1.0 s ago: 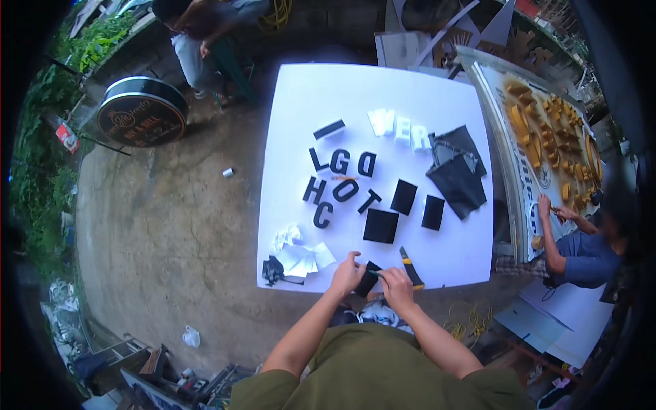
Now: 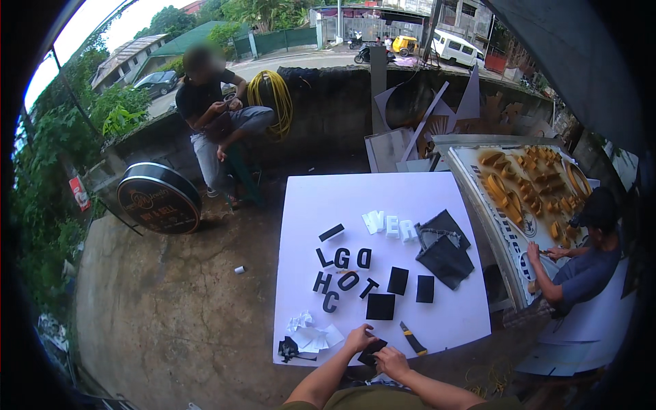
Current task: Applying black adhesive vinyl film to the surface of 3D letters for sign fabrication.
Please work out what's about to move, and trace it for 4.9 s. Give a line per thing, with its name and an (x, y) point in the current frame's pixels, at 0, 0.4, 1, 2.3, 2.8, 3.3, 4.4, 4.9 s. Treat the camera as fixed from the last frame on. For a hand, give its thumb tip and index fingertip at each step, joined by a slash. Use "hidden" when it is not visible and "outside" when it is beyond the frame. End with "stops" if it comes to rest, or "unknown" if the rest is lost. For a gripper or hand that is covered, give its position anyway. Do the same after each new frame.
3D letter covered with black vinyl sheet: (372, 353) (372, 349) (370, 345) (346, 335) (346, 354) (356, 366) (359, 363) (363, 369)
teal and black squeegee: (377, 356) (405, 340) (431, 335) hidden (421, 344) stops
left hand: (378, 338)/(370, 328) (379, 347)/(360, 335) (375, 358)/(361, 338) (329, 341)/(334, 318) (334, 351)/(345, 334) (343, 365)/(355, 351) (344, 362)/(360, 350) (346, 365)/(359, 354)
right hand: (376, 359)/(374, 355) (405, 345)/(407, 342) (433, 334)/(440, 330) (404, 328)/(410, 313) (351, 393)/(347, 367) (368, 346)/(366, 328) (360, 340)/(361, 337) (357, 354)/(363, 333)

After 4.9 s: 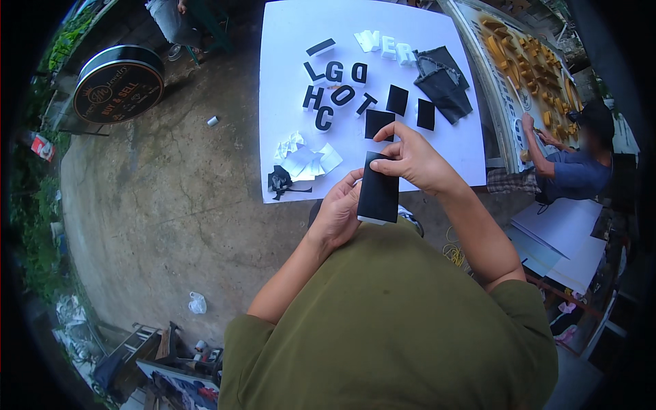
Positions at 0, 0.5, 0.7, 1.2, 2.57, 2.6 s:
3D letter covered with black vinyl sheet: (379, 189) (370, 185) (367, 183) (356, 173) stops
left hand: (361, 182)/(371, 170) (360, 185)/(369, 173) (360, 183)/(368, 167) (347, 176)/(358, 169) (335, 163)/(341, 150) (334, 163)/(340, 151)
right hand: (374, 166)/(376, 142) (386, 146)/(386, 126) (381, 170)/(370, 157) (381, 210)/(366, 201) (370, 188)/(366, 179) (371, 187)/(368, 177)

